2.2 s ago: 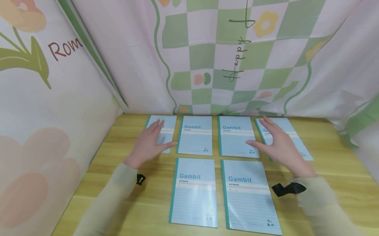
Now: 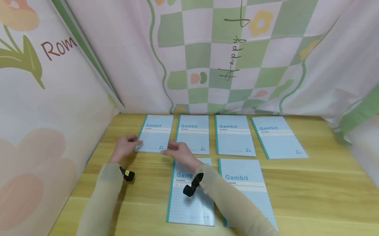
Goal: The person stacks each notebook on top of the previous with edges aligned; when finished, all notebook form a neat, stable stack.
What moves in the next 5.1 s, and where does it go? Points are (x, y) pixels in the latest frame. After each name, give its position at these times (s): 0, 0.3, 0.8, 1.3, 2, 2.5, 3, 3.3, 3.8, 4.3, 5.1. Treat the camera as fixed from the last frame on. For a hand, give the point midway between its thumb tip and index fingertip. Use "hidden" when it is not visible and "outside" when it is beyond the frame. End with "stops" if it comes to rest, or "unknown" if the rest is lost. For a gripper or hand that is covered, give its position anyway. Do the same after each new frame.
light blue Gambit notebook: (155, 133) (154, 133) (152, 133) (152, 131) (161, 129) (171, 128) (182, 130) (188, 131) (191, 132) stops
left hand: (147, 139) (146, 138) (144, 139) (143, 138) (152, 136) (162, 135) (172, 137) (177, 137) (181, 139) stops
right hand: (173, 145) (173, 146) (173, 146) (175, 144) (184, 141) (195, 140) (208, 141) (212, 141) (216, 141) stops

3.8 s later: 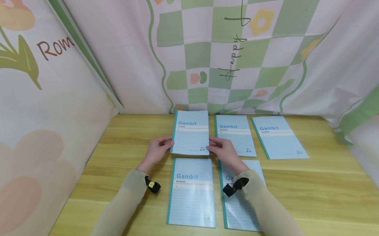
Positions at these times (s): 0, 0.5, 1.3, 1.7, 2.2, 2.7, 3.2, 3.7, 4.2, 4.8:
left hand: (181, 140) (182, 140) (183, 140) (183, 140) (184, 140) (184, 140) (182, 139) (184, 134) (207, 141) (227, 147)
right hand: (216, 142) (216, 142) (216, 142) (216, 141) (216, 142) (215, 144) (215, 143) (229, 130) (253, 131) (265, 142)

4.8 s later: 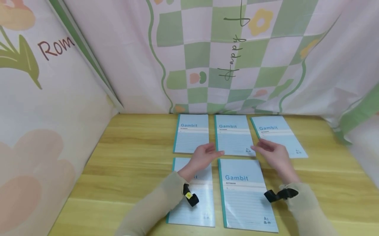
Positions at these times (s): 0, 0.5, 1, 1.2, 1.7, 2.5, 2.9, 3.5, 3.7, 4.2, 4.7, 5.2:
light blue Gambit notebook: (235, 135) (235, 135) (235, 135) (235, 134) (235, 135) (236, 133) (236, 133) (238, 133) (237, 131) (231, 132) (224, 132) (220, 137)
left hand: (226, 147) (228, 147) (230, 149) (231, 149) (229, 146) (230, 144) (230, 144) (233, 144) (233, 144) (224, 145) (217, 148) (211, 152)
right hand: (264, 142) (262, 147) (261, 148) (261, 149) (261, 148) (262, 147) (263, 146) (262, 146) (261, 146) (256, 145) (250, 145) (246, 149)

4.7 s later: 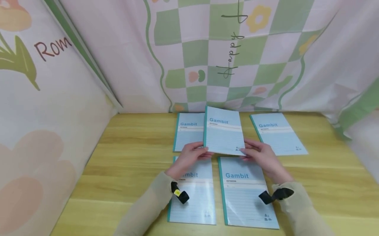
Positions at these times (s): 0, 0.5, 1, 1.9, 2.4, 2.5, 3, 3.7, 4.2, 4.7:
light blue Gambit notebook: (224, 130) (220, 135) (213, 138) (200, 136) (194, 132) stops
left hand: (217, 146) (211, 150) (201, 152) (189, 152) (183, 148) stops
right hand: (250, 143) (245, 147) (238, 151) (226, 149) (219, 144) (218, 143) (217, 142) (216, 143) stops

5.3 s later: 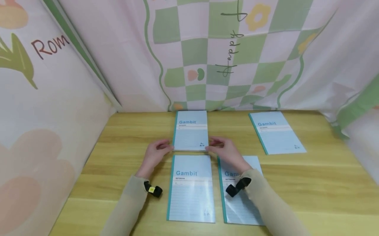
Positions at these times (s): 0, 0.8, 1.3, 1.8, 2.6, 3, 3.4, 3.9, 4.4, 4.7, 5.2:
light blue Gambit notebook: (191, 187) (191, 187) (191, 187) (191, 187) (192, 187) (192, 188) (193, 190) (192, 188) (192, 182) (192, 175) (196, 171)
left hand: (179, 144) (178, 166) (178, 173) (178, 177) (179, 178) (178, 176) (183, 180) (183, 178) (182, 174) (182, 169) (185, 165)
right hand: (216, 143) (224, 161) (223, 175) (220, 180) (219, 181) (220, 181) (220, 181) (221, 178) (221, 178) (221, 179) (225, 175)

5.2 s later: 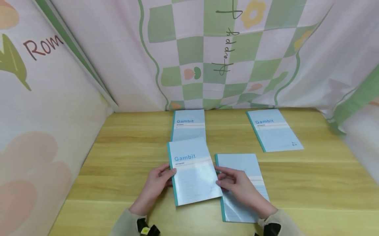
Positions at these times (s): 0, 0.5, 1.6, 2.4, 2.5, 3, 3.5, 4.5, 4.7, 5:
light blue Gambit notebook: (194, 170) (203, 158) (205, 153) (198, 139) (196, 139) (193, 133) (190, 129) stops
left hand: (183, 165) (191, 173) (192, 170) (185, 156) (183, 155) (181, 149) (180, 144) stops
right hand: (223, 174) (232, 164) (233, 164) (224, 154) (223, 153) (218, 144) (215, 140) (213, 142) stops

